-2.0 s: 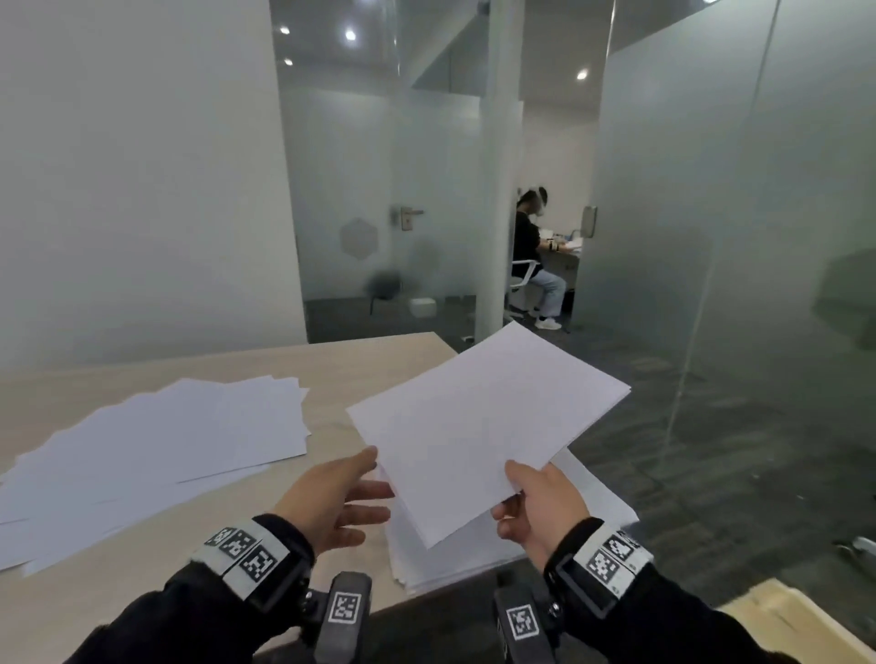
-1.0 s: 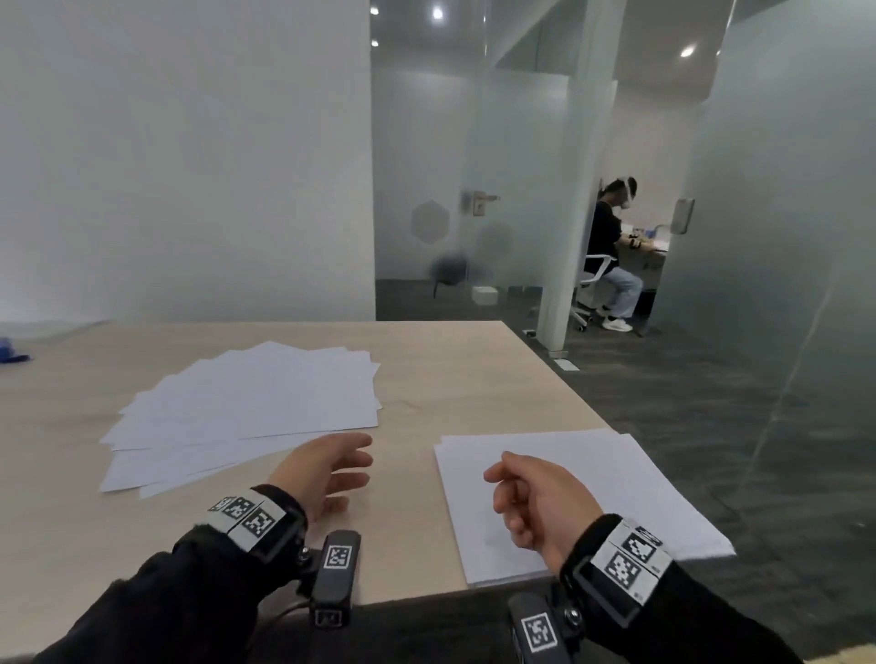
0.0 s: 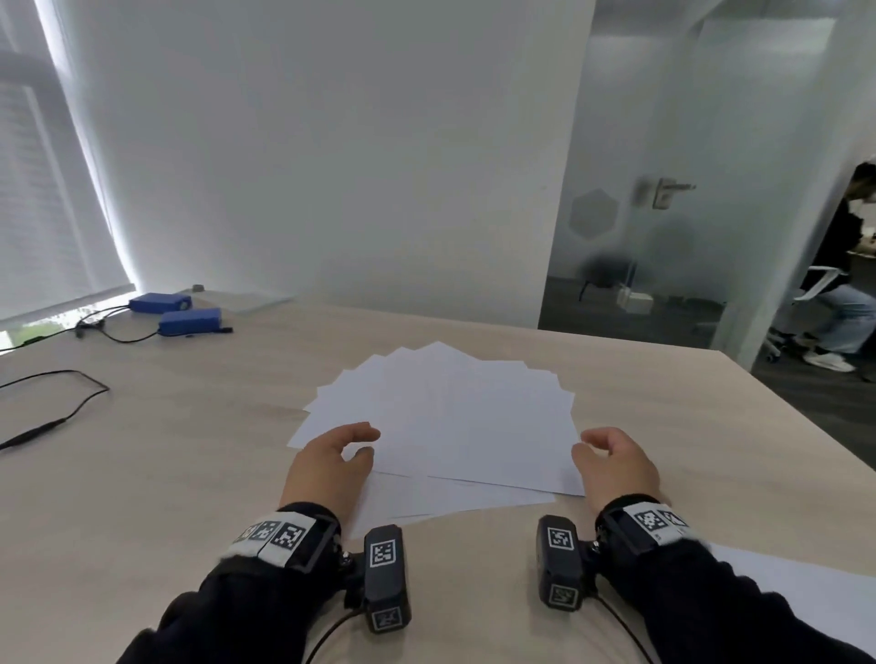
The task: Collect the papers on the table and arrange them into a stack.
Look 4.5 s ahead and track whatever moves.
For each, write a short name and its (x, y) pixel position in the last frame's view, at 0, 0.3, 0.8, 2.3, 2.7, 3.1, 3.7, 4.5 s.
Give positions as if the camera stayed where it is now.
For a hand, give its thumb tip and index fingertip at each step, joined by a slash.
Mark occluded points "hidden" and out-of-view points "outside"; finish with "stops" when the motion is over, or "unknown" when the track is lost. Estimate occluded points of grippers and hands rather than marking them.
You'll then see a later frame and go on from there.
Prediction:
bunch of white paper sheets: (445, 427) (445, 427) (449, 435) (444, 426) (471, 414) (535, 405) (627, 474) (513, 610)
left hand: (365, 446)/(380, 431) (395, 461)/(387, 427) (422, 476)/(396, 431) (406, 458)/(388, 425) (396, 440)/(389, 410) (384, 423)/(355, 400) (449, 442)/(438, 446) (413, 568)/(392, 573)
right hand: (577, 446)/(578, 442) (527, 437)/(565, 422) (504, 464)/(527, 422) (490, 418)/(510, 425) (552, 413)/(560, 418) (661, 435)/(660, 434) (809, 510)/(806, 517) (606, 533)/(613, 526)

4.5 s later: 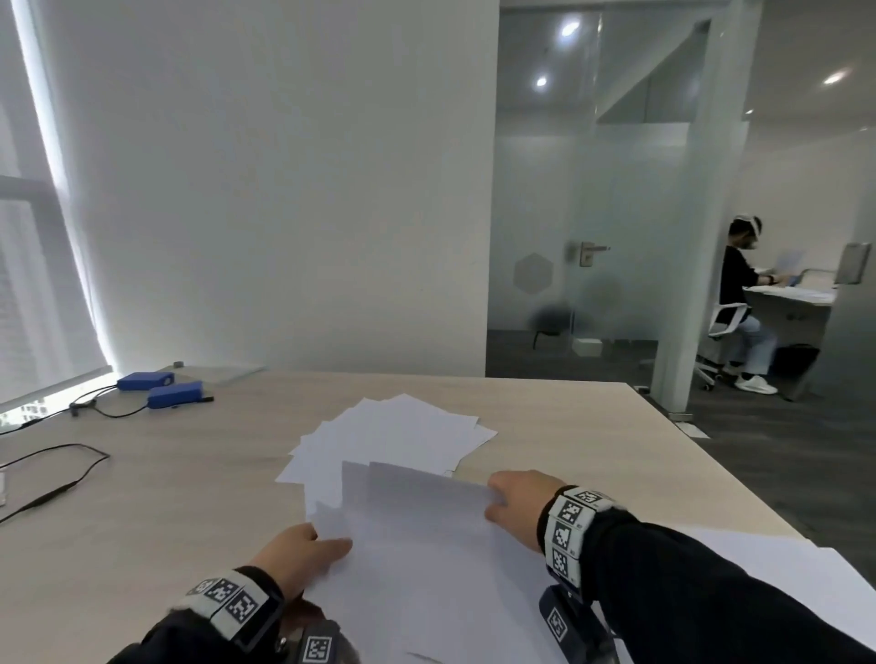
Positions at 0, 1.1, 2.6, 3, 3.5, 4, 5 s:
bunch of white paper sheets: (431, 564) (435, 437) (430, 494) (425, 483) (431, 484) (473, 480) (754, 625)
left hand: (361, 541)/(350, 557) (323, 453)/(322, 432) (343, 479)/(338, 471) (336, 471)/(328, 452) (339, 485)/(336, 462) (374, 504)/(379, 478) (642, 633)/(638, 581)
right hand: (492, 506)/(501, 504) (536, 435)/(537, 420) (515, 470)/(527, 448) (508, 482)/(513, 455) (517, 485)/(514, 454) (586, 488)/(573, 468) outside

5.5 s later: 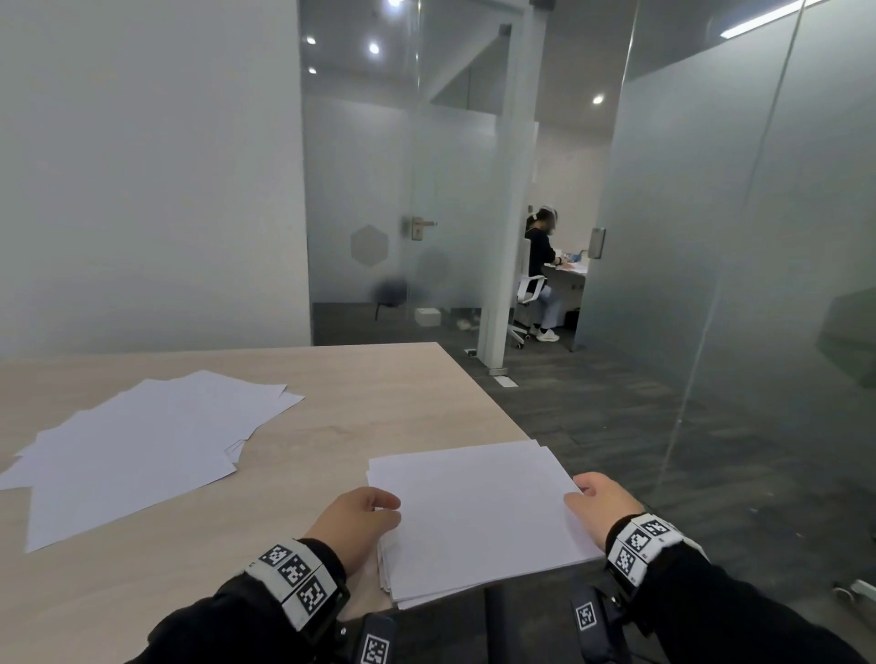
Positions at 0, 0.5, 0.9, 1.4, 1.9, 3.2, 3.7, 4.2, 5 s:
left hand: (394, 518)/(399, 506) (292, 461)/(302, 463) (142, 470)/(151, 467) (74, 477)/(85, 463) (105, 465)/(111, 447) (122, 473)/(106, 446) stops
right hand: (568, 495)/(572, 483) (439, 447)/(435, 433) (295, 450)/(292, 444) (241, 429)/(240, 425) (241, 408)/(260, 400) (203, 416)/(244, 387) (199, 426)/(233, 414) (195, 415)/(218, 412) (183, 428)/(205, 422)

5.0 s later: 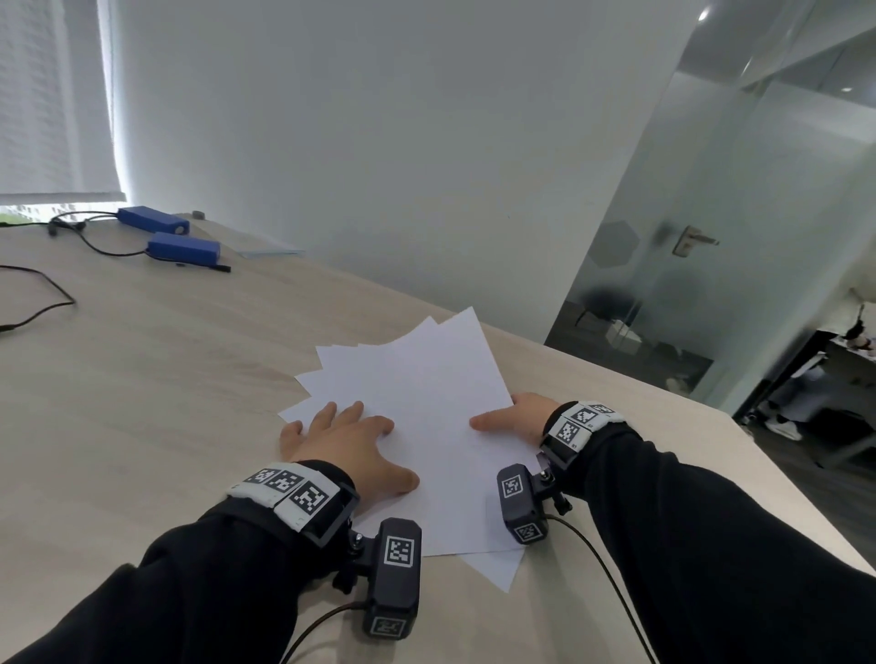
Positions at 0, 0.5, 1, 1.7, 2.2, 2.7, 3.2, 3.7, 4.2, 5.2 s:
bunch of white paper sheets: (422, 435) (448, 460) (499, 495) (692, 541) (757, 564) (757, 660) (692, 622) (668, 589) (648, 555) outside
left hand: (411, 475)/(392, 417) (424, 470)/(407, 414) (425, 464)/(416, 406) (606, 626)/(537, 525) (600, 536)/(607, 498) (623, 513)/(614, 476) (573, 579)/(555, 492) (551, 576)/(531, 490) (518, 625)/(506, 550) outside
right hand: (471, 430)/(483, 427) (510, 461)/(510, 457) (561, 535)/(555, 520) (760, 630)/(744, 598) outside/(874, 589) outside (781, 634)/(788, 561) (756, 621)/(788, 576) (739, 653)/(735, 602) outside

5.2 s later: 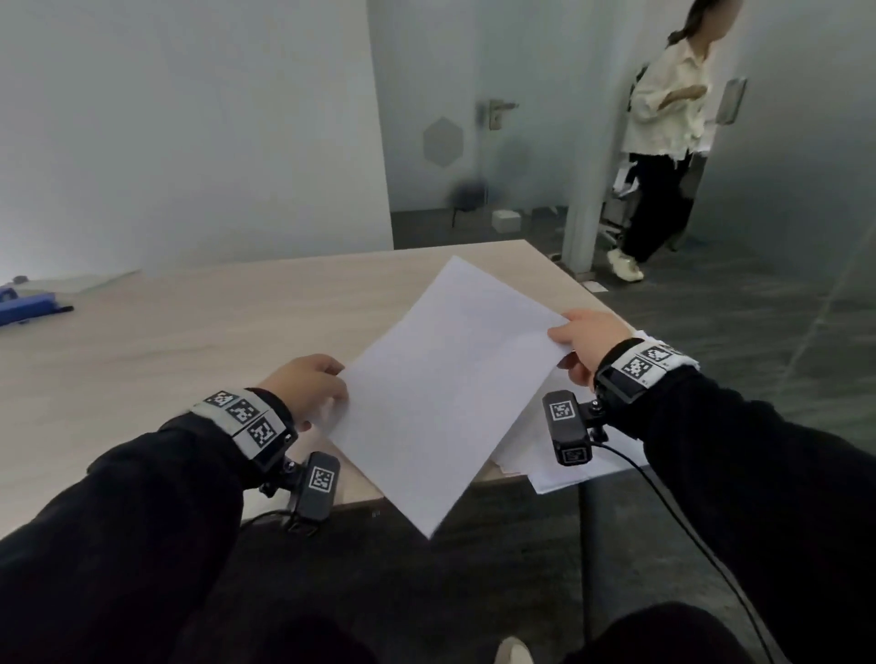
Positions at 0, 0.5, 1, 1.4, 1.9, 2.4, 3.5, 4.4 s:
bunch of white paper sheets: (441, 386) (575, 388) (597, 404) hidden hidden hidden hidden hidden
thick stack of white paper: (568, 431) (568, 431) (568, 431) (625, 417) (596, 344) (429, 298) (371, 337) (378, 341)
left hand: (333, 399)/(345, 389) (475, 370)/(469, 335) (510, 373)/(494, 376) (555, 384)/(542, 378) (515, 349)/(506, 359) (354, 310)/(343, 302) (268, 337)/(247, 308) (281, 311)/(264, 293)
right hand: (554, 338)/(542, 325) (708, 371)/(699, 362) (733, 389)/(744, 416) (754, 418)/(759, 430) (735, 359)/(730, 353) (539, 333)/(534, 313) (453, 312)/(457, 301) (453, 283)/(462, 291)

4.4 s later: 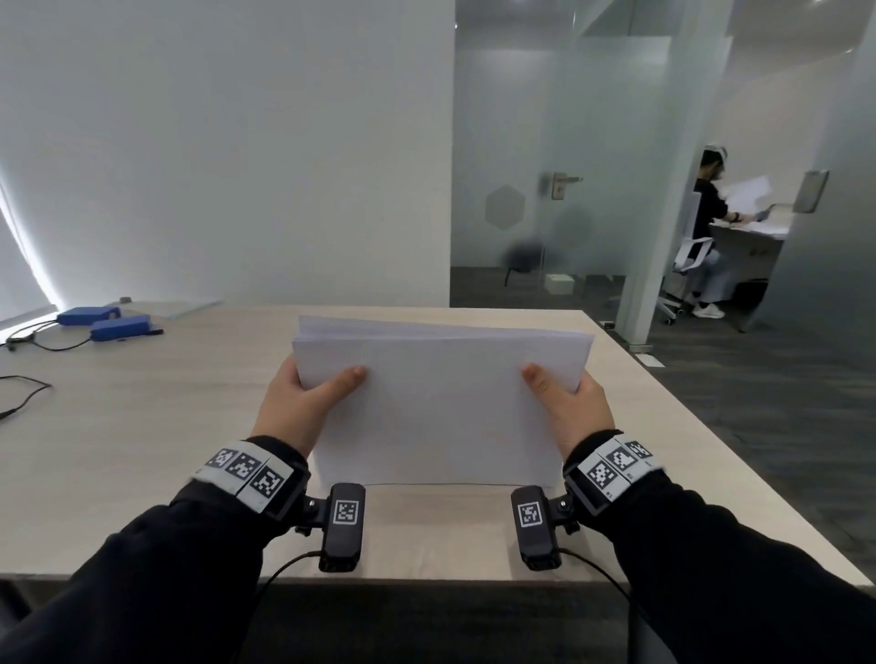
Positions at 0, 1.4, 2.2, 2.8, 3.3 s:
thick stack of white paper: (438, 404) (438, 406) (450, 387) (437, 402) (236, 452)
left hand: (359, 371)/(343, 349) (356, 405)/(348, 386) (362, 394)/(358, 376) (354, 432)/(345, 419) (122, 495)/(118, 493)
right hand: (524, 362)/(530, 369) (527, 381)/(530, 361) (526, 402)/(535, 385) (526, 434)/(520, 417) (375, 448)/(353, 429)

